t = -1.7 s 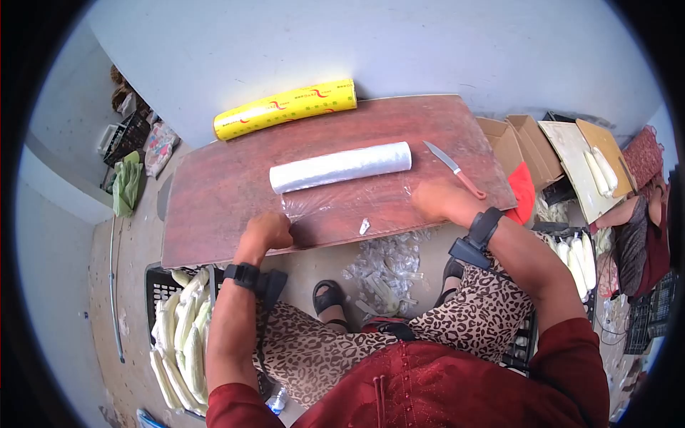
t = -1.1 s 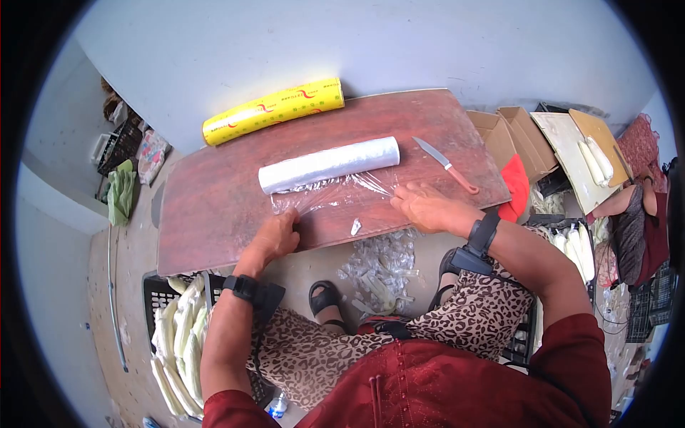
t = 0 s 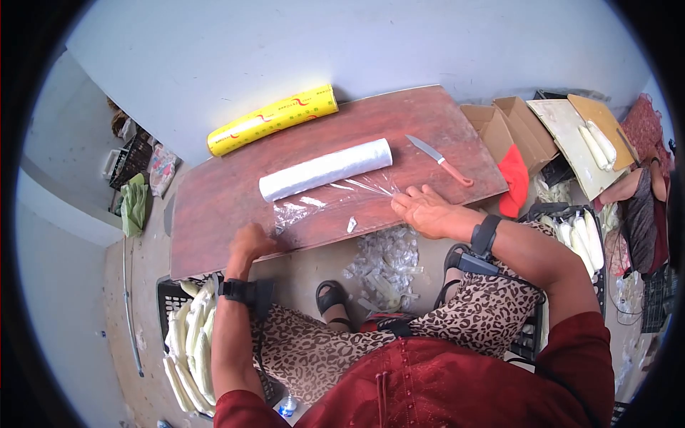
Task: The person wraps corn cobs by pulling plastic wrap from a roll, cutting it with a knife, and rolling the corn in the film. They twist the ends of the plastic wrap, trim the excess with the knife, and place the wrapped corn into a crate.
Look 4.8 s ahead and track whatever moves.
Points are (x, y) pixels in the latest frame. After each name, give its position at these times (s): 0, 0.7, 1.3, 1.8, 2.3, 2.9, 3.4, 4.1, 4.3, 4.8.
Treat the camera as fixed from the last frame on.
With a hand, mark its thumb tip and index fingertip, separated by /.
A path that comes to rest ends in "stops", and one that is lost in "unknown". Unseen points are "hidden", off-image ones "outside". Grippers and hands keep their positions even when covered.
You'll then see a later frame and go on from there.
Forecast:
pale corn cob: hidden hidden hidden hidden hidden hidden (413, 126) (336, 190) stops
left hand: (275, 233)/(261, 240) (289, 219)/(286, 223) (290, 223)/(282, 223) (293, 231)/(282, 227) (297, 231)/(289, 224) (302, 229)/(290, 225) (304, 227)/(290, 228) (303, 228)/(292, 226) (301, 229)/(292, 227) (281, 243)/(275, 239)
right hand: (415, 218)/(401, 208) (411, 221)/(403, 211) (510, 161)/(501, 147) (590, 163)/(599, 150) (604, 151)/(617, 138) (604, 144)/(613, 139) (436, 139)/(428, 111) (353, 204)/(343, 173) (358, 203)/(344, 174) (360, 202)/(345, 176)

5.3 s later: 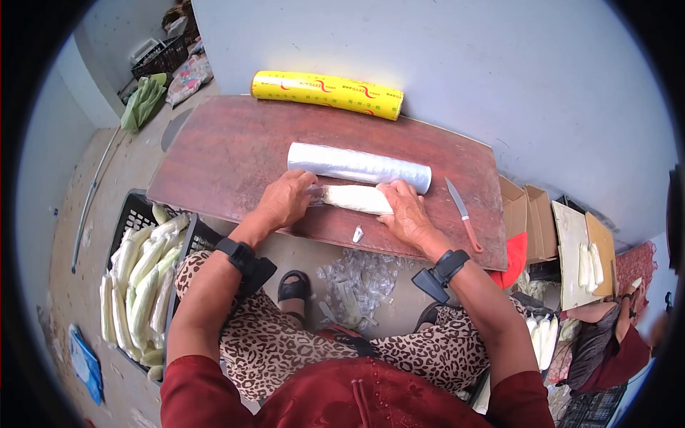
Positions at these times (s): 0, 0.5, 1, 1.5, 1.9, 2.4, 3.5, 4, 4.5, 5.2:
left hand: (306, 196)/(312, 182) (307, 220)/(318, 197) (307, 224)/(322, 204) (305, 225)/(316, 210) (328, 212)/(337, 189) (327, 214)/(340, 189) (346, 213)/(362, 194) (371, 223)/(384, 195) (383, 212)/(388, 189) (377, 207)/(383, 187)
right hand: (383, 220)/(380, 190) (388, 224)/(382, 197) (385, 224)/(382, 193) (379, 220)/(377, 192) (381, 223)/(380, 190) (421, 206)/(428, 199) (408, 222)/(410, 219) (406, 209)/(408, 205) (402, 202)/(406, 191) (392, 211)/(395, 190)

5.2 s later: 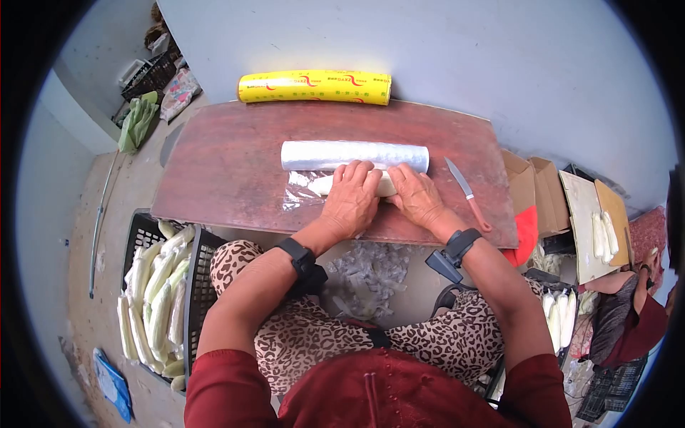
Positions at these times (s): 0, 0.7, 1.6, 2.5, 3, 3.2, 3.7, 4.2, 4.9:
pale corn cob: (352, 185) (357, 185) (361, 184) (358, 180) (359, 179) (359, 178) (361, 178) (364, 195) (362, 189)
left hand: (375, 196)/(378, 175) (309, 203)/(309, 201) (312, 182)/(310, 181) (315, 175)/(313, 172) (310, 156)/(312, 150) (358, 200)/(356, 176) (366, 195)/(360, 165) (362, 213)/(359, 189) (365, 206)/(361, 179)
right hand: (392, 198)/(392, 176) (393, 198)/(385, 171) (394, 194)/(389, 178) (395, 189)/(381, 170) (400, 183)/(382, 170) (401, 181)/(383, 169) (399, 181)/(381, 169) (383, 203)/(382, 187) (411, 149)/(406, 132)

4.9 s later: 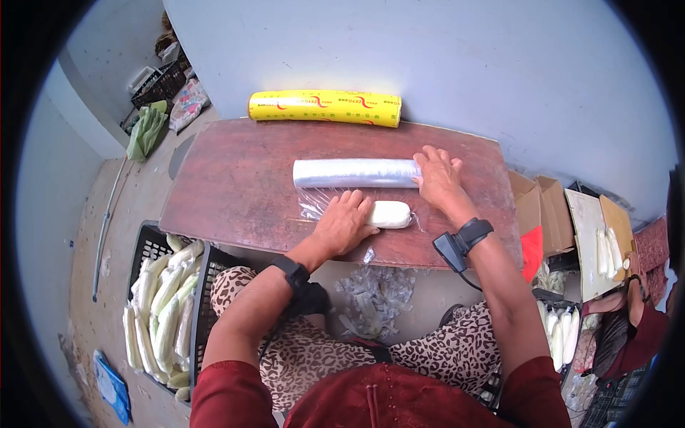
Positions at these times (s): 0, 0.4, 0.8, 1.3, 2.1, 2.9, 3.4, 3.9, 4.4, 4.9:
clear plastic wrap roll: (361, 173) (364, 179) (361, 167) (365, 187) stops
left hand: (373, 231)/(370, 205) (375, 233)/(370, 204) (375, 229)/(365, 204) (375, 229)/(367, 204) (375, 229)/(368, 205) (361, 225)/(347, 207) (333, 235)/(325, 222) (356, 217)/(361, 198) (372, 238)/(368, 207) (371, 232)/(366, 204)
right hand: (419, 174)/(415, 157) (402, 188)/(395, 180) (401, 172)/(404, 166) (410, 213)/(411, 194) (438, 193)/(443, 190) (394, 232)/(396, 198) (391, 240)/(392, 209) (391, 241)/(394, 212) (392, 238)/(396, 207) (395, 233)/(395, 206)

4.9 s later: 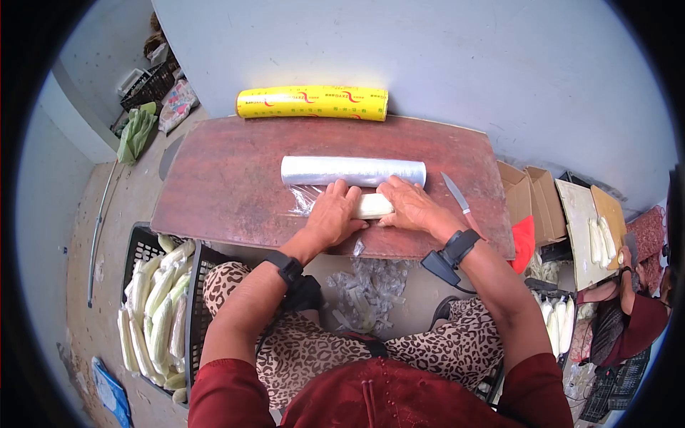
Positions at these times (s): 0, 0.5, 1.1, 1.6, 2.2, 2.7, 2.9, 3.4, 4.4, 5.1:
pale corn cob: (360, 205) (358, 203) (353, 217) (355, 216) (349, 212) (351, 208) (350, 213) stops
left hand: (361, 224)/(355, 197) (348, 221)/(335, 196) (315, 229)/(304, 219) (341, 212)/(348, 191) (369, 232)/(371, 199) (368, 226)/(368, 196) (366, 230)/(369, 202) (366, 233)/(368, 205) (320, 233)/(312, 214) (345, 230)/(345, 199)
right hand: (385, 224)/(384, 197) (383, 218)/(383, 192) (378, 230)/(379, 205) (380, 229)/(379, 206) (382, 197)/(382, 182) (395, 178)/(388, 159) (400, 178)/(389, 167) (392, 187)/(386, 173) (380, 230)/(370, 200) (379, 232)/(369, 200)

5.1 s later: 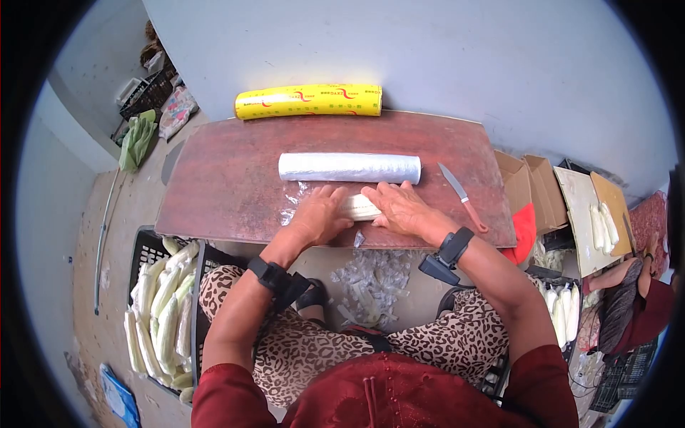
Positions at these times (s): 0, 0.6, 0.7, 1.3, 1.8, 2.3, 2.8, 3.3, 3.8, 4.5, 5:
pale corn cob: (350, 208) (349, 206) (348, 206) (347, 205) (341, 206) (339, 207) (339, 207) (342, 205) (335, 206) (347, 204) (347, 203)
knife with orange handle: (464, 199) (464, 199) (464, 199) (463, 200) (477, 180) (401, 152) (342, 179) (330, 180) (317, 185) (363, 181) (427, 184)
left hand: (344, 222)/(343, 192) (338, 224)/(341, 193) (338, 225)/(341, 193) (336, 226)/(336, 191) (336, 219)/(333, 195) (332, 213)/(332, 197) (329, 225)/(331, 193) (326, 233)/(319, 196) (322, 230)/(321, 196) stops
right hand: (377, 223)/(367, 192) (417, 201)/(420, 201) (430, 198)/(435, 196) (461, 207)/(471, 211) (482, 180)/(484, 183) (424, 146)/(429, 144) (365, 178)/(364, 176) (356, 183)/(353, 178) (341, 187)/(336, 185) (383, 184)/(379, 184) (442, 187)/(436, 187)

